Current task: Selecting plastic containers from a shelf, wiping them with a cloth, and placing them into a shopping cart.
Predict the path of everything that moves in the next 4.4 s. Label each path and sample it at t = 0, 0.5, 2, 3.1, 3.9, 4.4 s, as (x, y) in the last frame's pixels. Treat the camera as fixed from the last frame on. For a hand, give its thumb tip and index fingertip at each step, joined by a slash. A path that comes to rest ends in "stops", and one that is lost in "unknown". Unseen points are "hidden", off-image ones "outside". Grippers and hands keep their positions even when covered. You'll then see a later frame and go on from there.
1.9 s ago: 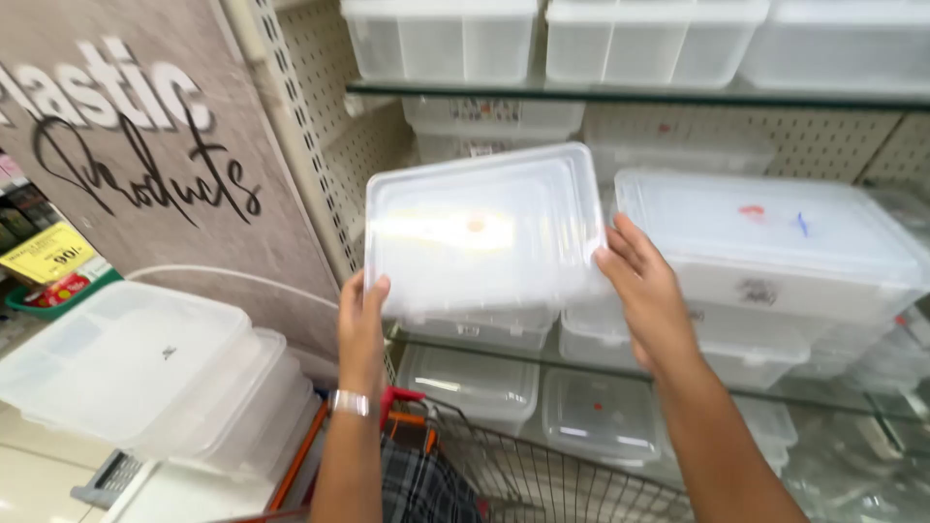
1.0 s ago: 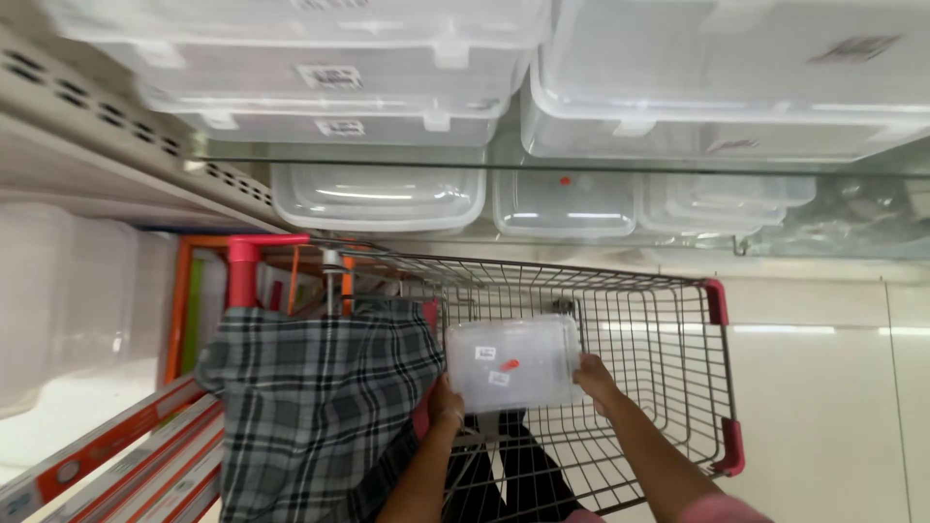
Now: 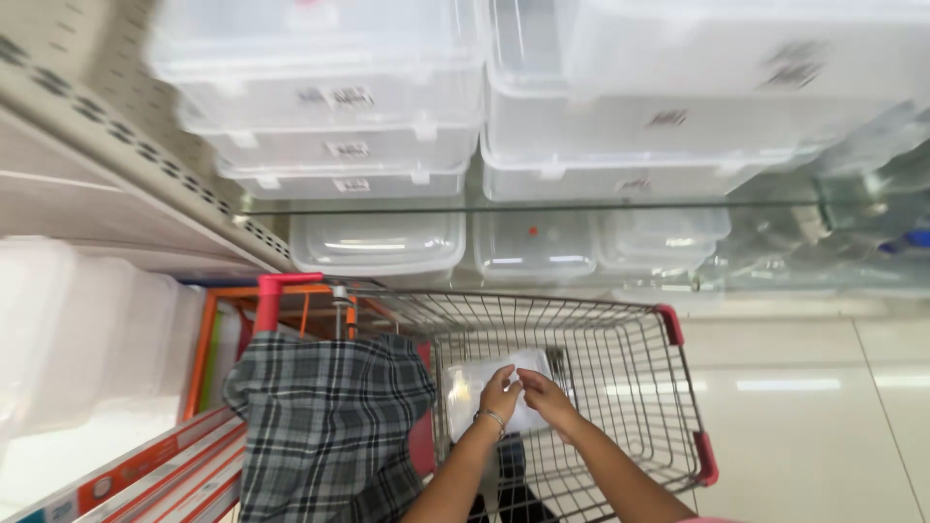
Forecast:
clear lidded plastic container with red dot: (320, 51) (320, 51) (512, 435) (486, 511) (486, 511) hidden
clear lidded plastic container with double red mark: (341, 145) (341, 145) (341, 145) (341, 145) (320, 228) (503, 431)
left hand: (520, 384)/(511, 366) (251, 154)/(200, 147) (470, 468)/(442, 459) (304, 245)/(272, 237) (183, 311)/(167, 306) (429, 476)/(399, 462)
right hand: (527, 397)/(519, 372) (370, 146)/(339, 79) (565, 442)/(576, 416) (387, 255)/(357, 214) (349, 341)/(311, 319) (580, 443)/(613, 412)

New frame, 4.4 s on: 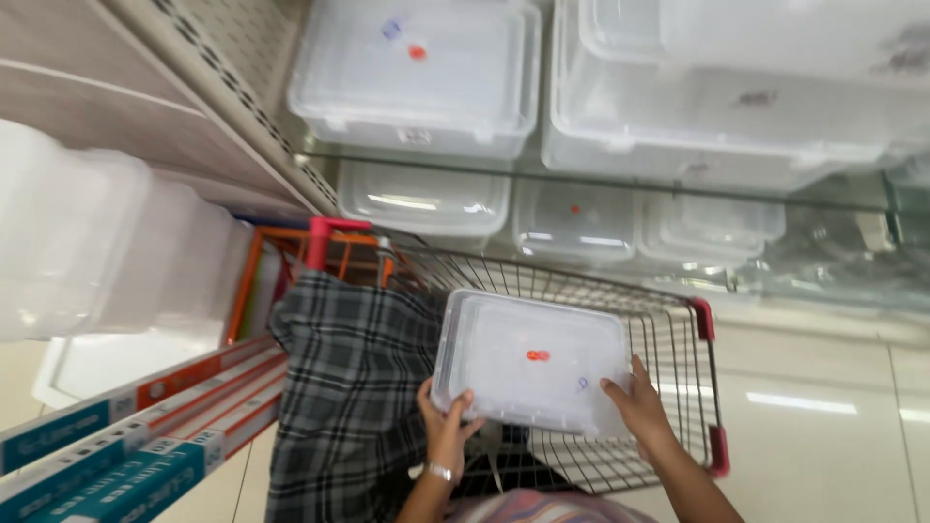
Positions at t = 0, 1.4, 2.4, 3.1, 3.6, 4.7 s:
clear lidded plastic container marked with a blue 6: (417, 70) (428, 72) (546, 371) (521, 354) stops
dark gray plaid cloth: (356, 392) (356, 392) (356, 392) (356, 392) (388, 418) (402, 156)
left hand: (466, 389)/(437, 379) (355, 92)/(298, 88) (472, 409)/(459, 390) (394, 327)/(382, 298) (428, 321)/(425, 305) (355, 156)/(344, 150)
right hand: (602, 379)/(635, 359) (465, 146)/(451, 89) (590, 428)/(574, 412) (518, 396)/(511, 382) (451, 336)/(456, 279) (338, 138)/(336, 127)

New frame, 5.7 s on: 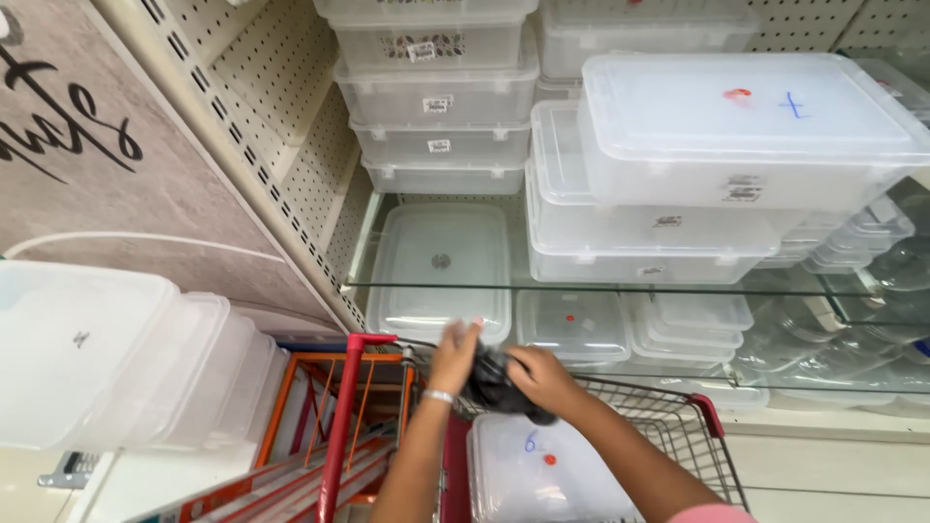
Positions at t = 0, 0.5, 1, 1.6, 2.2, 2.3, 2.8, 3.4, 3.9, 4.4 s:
clear lidded plastic container marked with a blue 6: (545, 468) (545, 468) (549, 464) (556, 467) (584, 478) (574, 482) (564, 471) (561, 452) (590, 455) (586, 482)
dark gray plaid cloth: (501, 384) outside outside (640, 518) (595, 475) (631, 490) (596, 458) (633, 431) (656, 471) (622, 442)
left hand: (477, 324)/(460, 322) (595, 507)/(596, 489) (512, 471)/(493, 455) (496, 478)/(489, 483) (527, 496)/(508, 468) (525, 511)/(503, 471) (506, 511)/(487, 478) (496, 474)/(517, 472) (498, 490)/(540, 485) (550, 498)/(547, 486)
right hand: (511, 366)/(510, 361) (637, 512)/(621, 512) outside (665, 463)/(642, 469) (569, 477)/(583, 471) (612, 430)/(622, 429) (565, 447)/(582, 433) (615, 444)/(634, 418) (641, 446)/(645, 419) (663, 392)/(624, 387)

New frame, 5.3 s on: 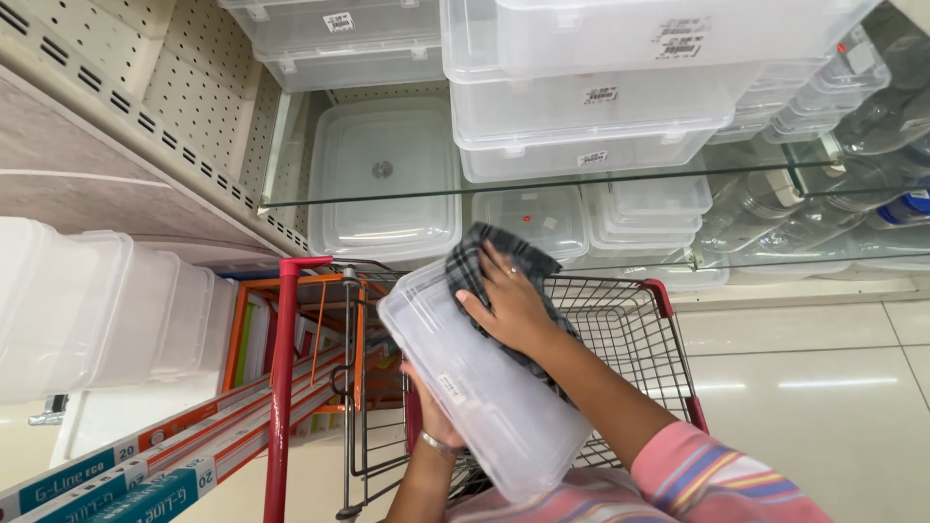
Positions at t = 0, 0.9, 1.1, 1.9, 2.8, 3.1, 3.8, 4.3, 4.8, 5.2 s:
clear lidded plastic container marked with a blue 6: (484, 381) (473, 377) (468, 354) (486, 331) (445, 336) (473, 314) (511, 390) (528, 333) (502, 356) (506, 378)
dark gray plaid cloth: (501, 283) (490, 271) (527, 300) (515, 312) (543, 363) (525, 390) (570, 376) (557, 416) (624, 350) (582, 364)
left hand: (411, 364)/(458, 333) (425, 389)/(456, 357) (423, 393)/(451, 365) (491, 385)/(483, 350) (400, 358)/(425, 335) (452, 375)/(461, 352) (436, 343)/(460, 344) (437, 371)/(441, 353) (461, 379)/(432, 363) (462, 396)/(423, 370)
right hand: (460, 300)/(476, 276) (440, 283)/(458, 235) (481, 250)/(491, 251) (529, 328)/(515, 300) (529, 308)/(526, 320) (537, 329)/(506, 341) (525, 322)/(502, 327) (600, 335)/(582, 332) (590, 338)/(588, 331) (546, 316)/(550, 303)

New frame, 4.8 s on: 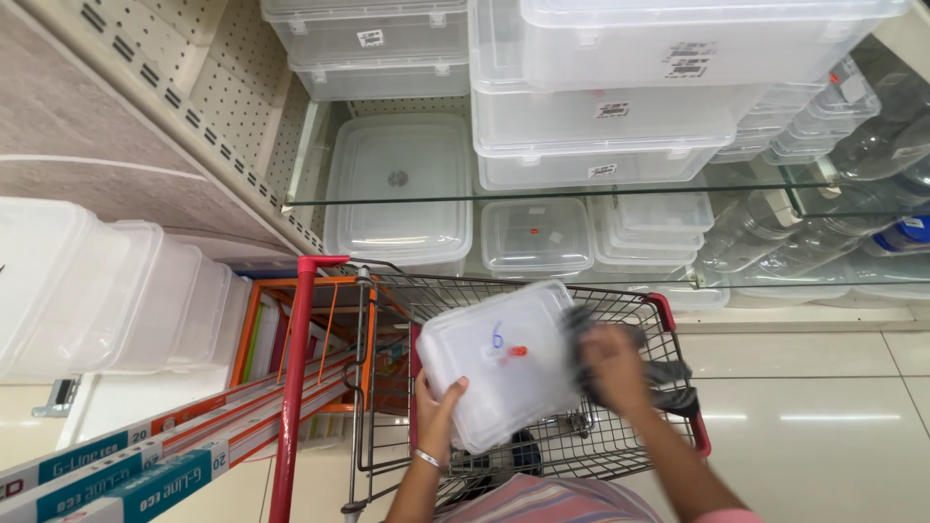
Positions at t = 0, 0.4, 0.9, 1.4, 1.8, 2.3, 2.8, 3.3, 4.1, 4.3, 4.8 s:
clear lidded plastic container marked with a blue 6: (504, 362) (509, 381) (497, 357) (500, 367) (483, 367) (465, 388) (431, 335) (355, 213) (372, 135) (374, 128) (372, 119)
dark gray plaid cloth: (625, 363) (583, 375) (548, 369) (559, 387) (528, 382) (555, 372) (551, 392) (521, 351) stops
left hand: (464, 381)/(435, 367) (465, 398)/(427, 372) (434, 387)/(411, 373) (438, 393)/(411, 376) (433, 392)/(395, 376) (421, 409)/(386, 382) (327, 371)/(355, 352) (249, 292)/(279, 254) (320, 191)/(290, 181) (324, 185)/(295, 175) (460, 305)/(434, 280)
right hand: (591, 346)/(589, 340) (548, 322)/(552, 310) (533, 394)/(534, 379) (494, 375)/(491, 362) (481, 405)/(480, 389) (526, 298)/(531, 285) (572, 310)/(539, 307) (470, 223)/(473, 202) (439, 177)/(448, 156) (440, 167)/(452, 146) (471, 310)/(467, 278)

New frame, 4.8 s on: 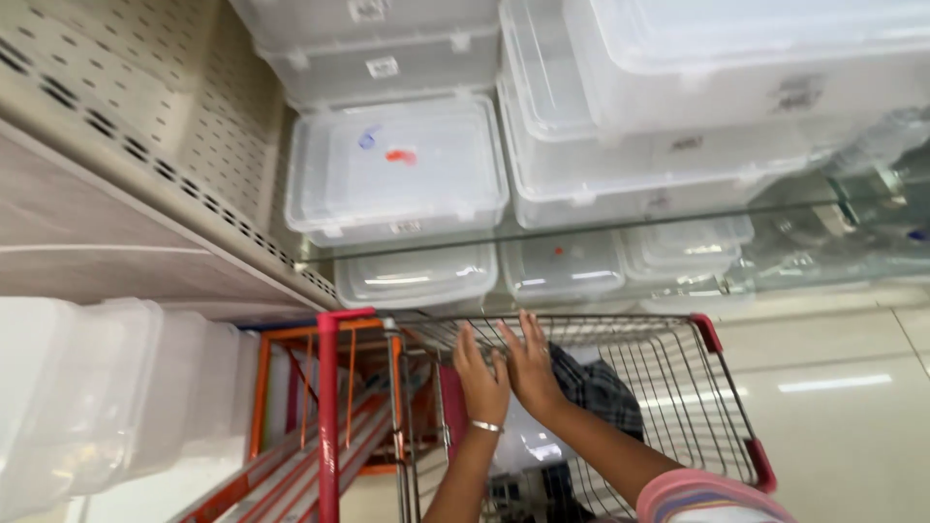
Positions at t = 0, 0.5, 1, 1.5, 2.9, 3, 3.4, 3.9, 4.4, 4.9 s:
clear lidded plastic container with double red mark: (526, 439) (525, 405) (548, 407) (563, 429) (540, 433) (552, 423) (543, 432) (521, 425) (521, 443) (525, 453)
dark gray plaid cloth: (596, 407) (578, 394) (606, 404) (637, 414) (630, 433) (607, 466) (644, 392) (620, 379) (616, 406) (614, 432)
left hand: (496, 351)/(466, 325) (503, 447)/(467, 447) (517, 427)/(500, 434) (541, 467)/(512, 445) (526, 498)/(486, 467) (520, 494)/(485, 460) (515, 501)/(476, 466) (487, 502)/(455, 473) (503, 510)/(468, 484) (511, 510)/(473, 477)
right hand: (508, 355)/(502, 321) (582, 423)/(576, 382) (576, 413)/(580, 378) (581, 411)/(603, 366) (548, 431)/(559, 385) (532, 477)/(524, 430) (592, 361)/(611, 331) (577, 369)/(580, 337) (557, 396)/(562, 358) (531, 445)/(518, 403)

